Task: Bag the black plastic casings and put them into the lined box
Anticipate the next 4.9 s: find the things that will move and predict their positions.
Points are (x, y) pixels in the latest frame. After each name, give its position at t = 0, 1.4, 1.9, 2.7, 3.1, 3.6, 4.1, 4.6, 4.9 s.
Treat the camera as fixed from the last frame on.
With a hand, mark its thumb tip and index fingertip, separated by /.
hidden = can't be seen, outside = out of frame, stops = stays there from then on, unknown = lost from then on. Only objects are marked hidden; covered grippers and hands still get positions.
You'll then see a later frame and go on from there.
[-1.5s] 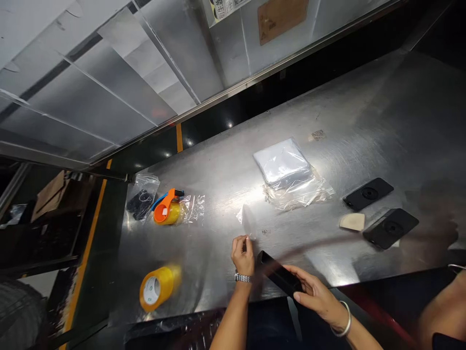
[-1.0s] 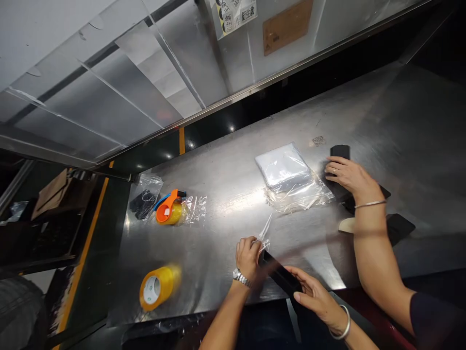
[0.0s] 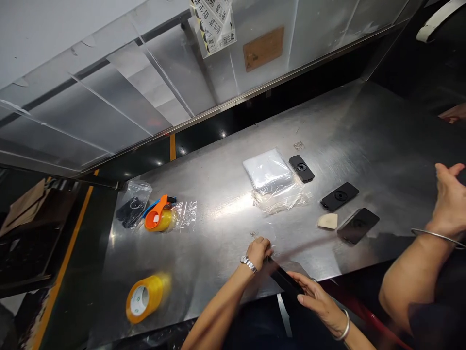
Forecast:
black plastic casing: (285, 281) (283, 269) (280, 269) (276, 265) stops
clear plastic bag: (264, 236) (258, 231) (255, 234) (262, 236) (263, 237) (263, 235) (258, 233) (256, 231) (255, 229)
left hand: (271, 249)/(271, 249) (263, 246)/(268, 248) (267, 247)/(267, 246) (267, 247)/(269, 248) (267, 247)/(269, 249) (267, 246)/(268, 247) (266, 244)/(268, 243) (264, 241)/(266, 241) (260, 241)/(258, 234)
right hand: (298, 294)/(287, 273) (286, 283)/(290, 262) (277, 286)/(284, 267) (275, 244)/(271, 247) (275, 243)/(272, 247) (277, 242)/(277, 245) (279, 282)/(282, 262) (283, 278)/(287, 255) (281, 277)/(284, 254)

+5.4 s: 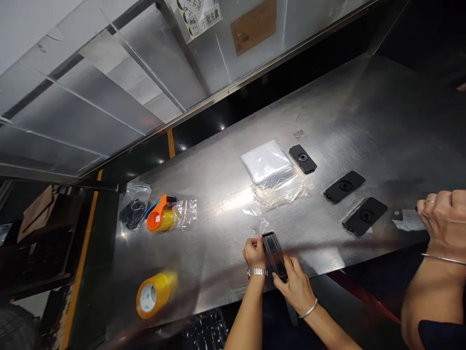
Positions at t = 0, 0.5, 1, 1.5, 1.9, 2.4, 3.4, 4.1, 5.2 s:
black plastic casing: (275, 257) (272, 254) (271, 257) (283, 304) (288, 319) (287, 327) (277, 340) (268, 340) (262, 335)
clear plastic bag: (257, 224) (258, 223) (259, 230) (277, 264) (283, 275) (289, 283) (281, 296) (265, 292) (265, 294)
left hand: (261, 235)/(261, 244) (258, 231)/(264, 241) (256, 235)/(259, 236) (272, 281)/(276, 275) (276, 304)/(284, 297) (275, 310)/(282, 303) (261, 318)/(263, 308) (251, 313)/(256, 299) (251, 313)/(255, 301)
right hand: (278, 270)/(280, 251) (274, 269)/(276, 249) (274, 275)/(278, 252) (295, 283)/(285, 279) (291, 298)/(285, 294) (295, 303)/(295, 313) (298, 333)/(284, 326) (289, 330)/(280, 327) (281, 323)/(274, 326)

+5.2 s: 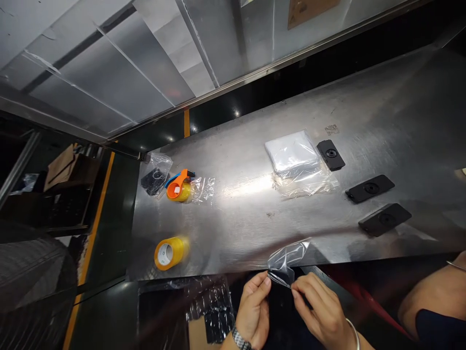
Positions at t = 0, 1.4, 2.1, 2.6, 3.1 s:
black plastic casing: (281, 297) (278, 306) (288, 322) outside (304, 322)
clear plastic bag: (285, 267) (277, 301) (287, 319) (304, 346) (304, 323)
left hand: (272, 279)/(275, 271) (278, 340)/outside outside/(291, 315) outside outside
right hand: (298, 292)/(292, 293) (288, 342)/(281, 340) (291, 292)/(282, 280) (294, 318)/(286, 280) (290, 298)/(291, 299)

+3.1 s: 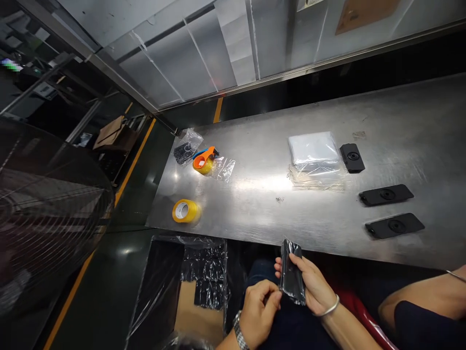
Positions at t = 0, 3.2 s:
right hand: (285, 254)/(285, 255) (301, 252)/(307, 249)

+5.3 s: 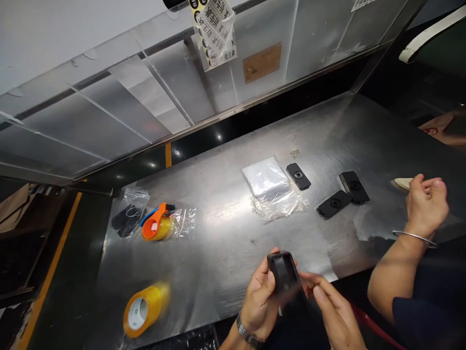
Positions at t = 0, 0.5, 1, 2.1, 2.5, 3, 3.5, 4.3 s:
black plastic casing: (288, 287) (285, 287) (284, 298) (283, 303) (286, 295) (291, 305) (285, 301) (268, 281)
left hand: (275, 273)/(278, 252) (277, 289)/(277, 262) (268, 281)/(268, 259) (265, 274)/(266, 256) (280, 313)/(283, 283) (281, 317)/(286, 291) (276, 316)/(280, 287) (257, 281)/(259, 259)
right hand: (312, 283)/(297, 274) (293, 273)/(288, 269) (300, 308)/(291, 275) (297, 309)/(291, 279) (300, 305)/(293, 286) (302, 304)/(296, 292) (297, 299)/(290, 288) (282, 287)/(279, 272)

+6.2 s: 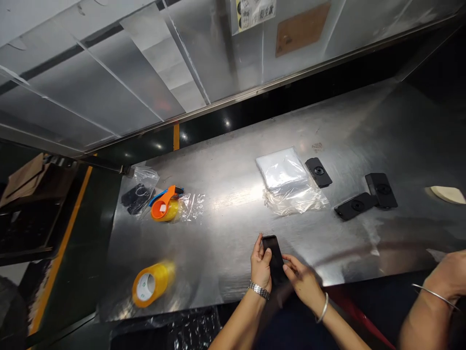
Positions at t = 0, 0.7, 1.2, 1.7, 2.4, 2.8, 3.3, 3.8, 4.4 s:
black plastic casing: (275, 261) (283, 249) (287, 260) (287, 260) (287, 260) (287, 260) (284, 256) (287, 261) (287, 264)
clear plastic bag: hidden (299, 202) (300, 208) (298, 226) (287, 242) (286, 231) (273, 219) (261, 219) (265, 228)
left hand: (272, 247)/(261, 233) (281, 243)/(271, 229) (301, 212)/(300, 216) (295, 219)/(292, 223) (283, 233)/(281, 231) (284, 233)/(283, 241) (263, 231)/(269, 228) (258, 236)/(262, 238) (267, 247)/(270, 245)
right hand: (285, 264)/(281, 259) (300, 205)/(299, 209) (303, 216)/(300, 216) (311, 237)/(306, 231) (292, 238)/(296, 247) (286, 237)/(290, 244) (281, 237)/(280, 234) (294, 272)/(291, 272) (298, 276)/(295, 271)

